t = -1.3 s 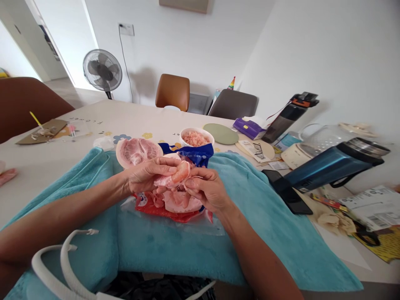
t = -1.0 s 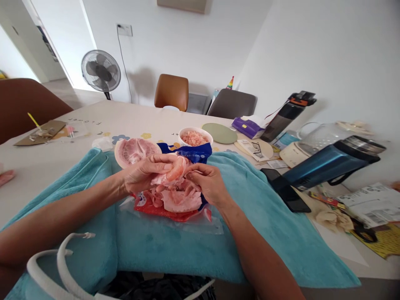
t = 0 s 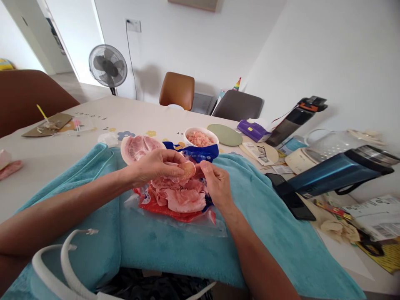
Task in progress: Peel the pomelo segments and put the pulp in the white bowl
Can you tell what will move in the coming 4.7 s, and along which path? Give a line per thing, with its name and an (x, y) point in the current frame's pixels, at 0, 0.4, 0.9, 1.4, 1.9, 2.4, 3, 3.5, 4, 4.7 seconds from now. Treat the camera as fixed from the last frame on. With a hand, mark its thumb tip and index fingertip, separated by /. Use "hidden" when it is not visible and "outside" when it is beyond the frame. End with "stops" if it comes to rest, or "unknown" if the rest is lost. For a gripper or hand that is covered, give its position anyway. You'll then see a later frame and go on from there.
pink pomelo segment: (185, 169) (183, 170) (179, 166) (180, 167) (179, 164) (180, 163) (182, 168) (188, 176) (181, 164) (181, 167)
left hand: (186, 172)/(187, 167) (188, 173)/(188, 166) (189, 172)/(185, 172) (186, 175)/(181, 178) (184, 166)/(179, 171) (185, 164)/(180, 168) (191, 172)/(186, 174) (188, 168)/(193, 165) (188, 164)/(180, 162) (189, 168)/(183, 168)
right hand: (200, 163)/(194, 174) (192, 170)/(190, 169) (192, 171)/(189, 172) (191, 172)/(188, 177) (189, 172)/(189, 171) (191, 171)/(190, 169) (194, 174)/(192, 173) (197, 184)/(203, 185) (200, 169)/(200, 166) (192, 171)/(194, 172)

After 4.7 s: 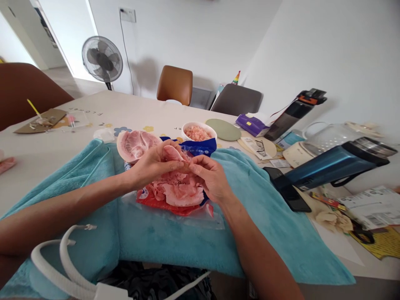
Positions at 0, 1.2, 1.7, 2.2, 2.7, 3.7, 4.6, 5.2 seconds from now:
pink pomelo segment: (178, 161) (174, 158) (156, 154) (158, 149) (159, 149) (160, 153) (164, 158) (164, 158)
left hand: (186, 162)/(180, 162) (173, 153)/(165, 154) (155, 149)/(154, 152) (153, 149)/(153, 146) (156, 149)/(157, 147) (157, 153)/(160, 148) (159, 156)/(164, 148) (160, 155)/(160, 153)
right hand: (189, 165)/(192, 166) (191, 172)/(195, 176) (212, 138)/(213, 139) (196, 127)/(198, 129) (190, 120)/(194, 133) (176, 147)/(174, 152) (175, 153)/(173, 158) (182, 166)/(181, 170)

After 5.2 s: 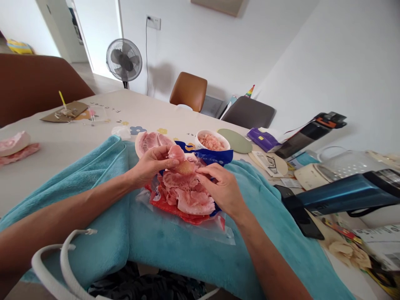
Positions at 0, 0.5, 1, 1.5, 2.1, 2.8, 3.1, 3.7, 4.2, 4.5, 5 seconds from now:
right hand: (199, 174)/(196, 177) (194, 170)/(190, 166) (191, 166)/(188, 170) (196, 167)/(198, 176) (197, 169)/(189, 165) (188, 169)/(191, 176) (186, 167)/(187, 170) (184, 166)/(184, 169) (182, 166)/(182, 169) (183, 171)/(184, 173) (190, 168)/(186, 169)

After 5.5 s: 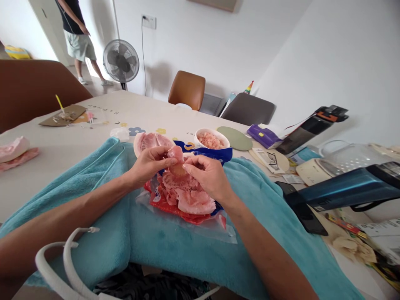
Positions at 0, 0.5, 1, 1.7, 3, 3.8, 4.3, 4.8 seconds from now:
pink pomelo segment: (177, 164) (178, 164) (178, 165) (179, 165) (182, 164) (194, 160) (194, 154) (194, 156)
left hand: (179, 160)/(179, 158) (178, 159)/(177, 159) (178, 160)/(178, 157) (178, 158)/(178, 156) (185, 159)/(184, 153) (195, 169)/(194, 158) (198, 157)/(201, 143) (199, 161)/(202, 148)
right hand: (185, 164)/(186, 170) (191, 162)/(194, 168) (193, 169)/(187, 172) (200, 165)/(199, 171) (191, 167)/(189, 174) (199, 163)/(195, 168) (203, 159)/(199, 161) (207, 157)/(203, 160)

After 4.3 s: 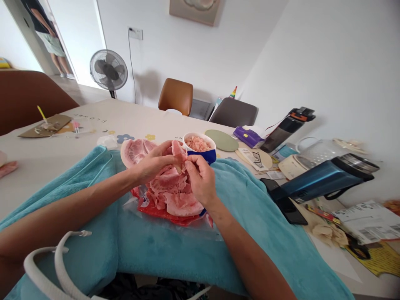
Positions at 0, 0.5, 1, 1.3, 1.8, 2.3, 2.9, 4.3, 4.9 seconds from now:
pink pomelo segment: (179, 157) (178, 159) (179, 162) (181, 164) (180, 160) (181, 162) (181, 163) (185, 160) (186, 165)
left hand: (182, 159)/(185, 146) (183, 164)/(186, 151) (178, 168)/(183, 160) (179, 170)/(181, 169) (183, 160)/(188, 154) unknown
right hand: (187, 161)/(184, 164) (190, 159)/(187, 162) (183, 161)/(183, 161) (185, 164)/(179, 164) (191, 160)/(190, 160) (186, 160)/(185, 159) (188, 164)/(185, 166) (193, 162)/(192, 164) (193, 165)/(188, 168)

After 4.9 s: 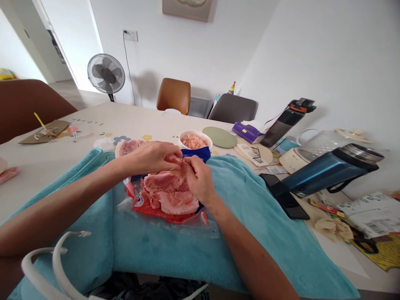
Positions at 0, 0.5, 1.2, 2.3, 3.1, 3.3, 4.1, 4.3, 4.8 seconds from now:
pink pomelo segment: (179, 163) (176, 162) (157, 152) (168, 158) (173, 166) (175, 167) (179, 173) (175, 172) (169, 170)
left hand: (178, 165)/(182, 161) (177, 164)/(179, 160) (166, 138)/(161, 147) (177, 152)/(179, 156) (177, 166)/(181, 168) (178, 167)/(184, 169) (177, 175)/(180, 183) (177, 171)/(180, 172) (181, 162)/(176, 171)
right hand: (185, 163)/(181, 166) (189, 157)/(186, 161) (198, 152)/(196, 155) (183, 165)/(182, 171) (178, 168)/(175, 159) (183, 161)/(180, 160) (186, 158)/(185, 158) (187, 156)/(185, 155) (185, 161)/(179, 158)

